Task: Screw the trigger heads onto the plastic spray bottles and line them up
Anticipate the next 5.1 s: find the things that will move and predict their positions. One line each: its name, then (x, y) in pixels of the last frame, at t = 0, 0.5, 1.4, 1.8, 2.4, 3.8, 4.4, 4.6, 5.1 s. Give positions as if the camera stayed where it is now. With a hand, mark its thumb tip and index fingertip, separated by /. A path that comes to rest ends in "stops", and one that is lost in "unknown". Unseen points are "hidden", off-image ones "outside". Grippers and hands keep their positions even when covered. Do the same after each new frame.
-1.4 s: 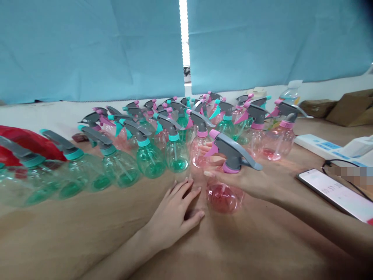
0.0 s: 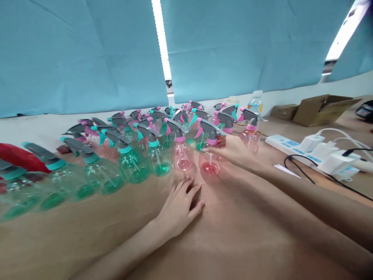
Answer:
pink spray bottle with grey trigger head: (211, 153) (204, 145) (203, 139) stops
pink spray bottle with grey trigger head: (227, 132) (227, 132) (227, 132) (227, 137) (236, 158) (188, 177) (187, 175) (185, 173) (180, 172)
left hand: (203, 202)/(201, 186) (204, 199)/(203, 184) (203, 197)/(205, 185) (212, 198)/(216, 187) (213, 198)/(210, 180) (190, 215)/(183, 183) (184, 210)/(181, 186) (184, 210)/(181, 186) (185, 210)/(182, 188)
right hand: (206, 149)/(212, 147) (200, 141)/(208, 142) (236, 140)/(236, 137) (221, 136)/(228, 132) (229, 159)/(239, 156) (181, 161)/(191, 160) (182, 159)/(198, 163) (182, 164)/(199, 163) (178, 162)/(184, 164)

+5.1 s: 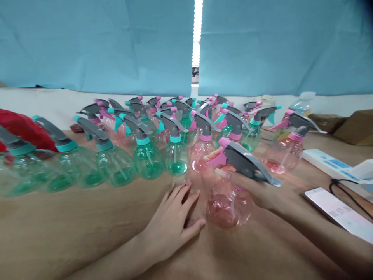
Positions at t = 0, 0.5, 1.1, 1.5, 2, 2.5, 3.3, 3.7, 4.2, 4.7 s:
right hand: (216, 169)/(222, 172) (217, 173)/(224, 172) (218, 174)/(222, 171) (217, 173)/(224, 173) (217, 172)/(233, 176) unknown

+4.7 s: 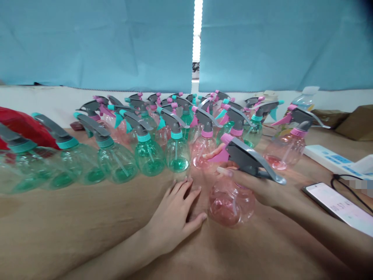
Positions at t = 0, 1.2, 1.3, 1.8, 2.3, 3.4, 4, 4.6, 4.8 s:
right hand: (217, 172)/(226, 176) (220, 169)/(215, 153) (220, 170)/(217, 157) (218, 169)/(230, 175) (220, 173)/(224, 177) (226, 175)/(230, 181) (224, 171)/(228, 175) (221, 167)/(226, 172) unknown

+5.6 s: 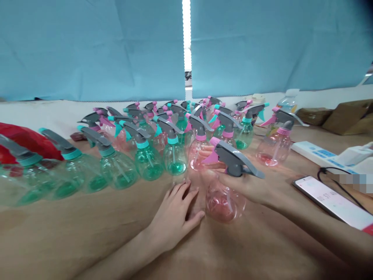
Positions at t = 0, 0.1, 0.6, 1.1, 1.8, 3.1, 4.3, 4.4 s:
pink spray bottle with grey trigger head: (229, 187) (229, 187) (230, 189) (249, 185) (257, 141) (253, 138) stops
pink spray bottle with grey trigger head: (278, 142) (278, 142) (278, 142) (278, 142) (278, 142) (279, 138) (218, 190) (220, 194)
left hand: (202, 214)/(199, 191) (202, 213)/(199, 191) (202, 212)/(200, 190) (217, 216)/(214, 194) (245, 214)/(244, 195) (261, 203)/(263, 189) (226, 227)/(210, 177) (226, 228)/(210, 177)
right hand: (213, 171)/(204, 154) (211, 173)/(205, 159) (214, 189)/(212, 162) (247, 187)/(246, 173) (249, 138)/(261, 141) (277, 133)/(278, 128) (219, 191)/(220, 171) (215, 190)/(214, 167)

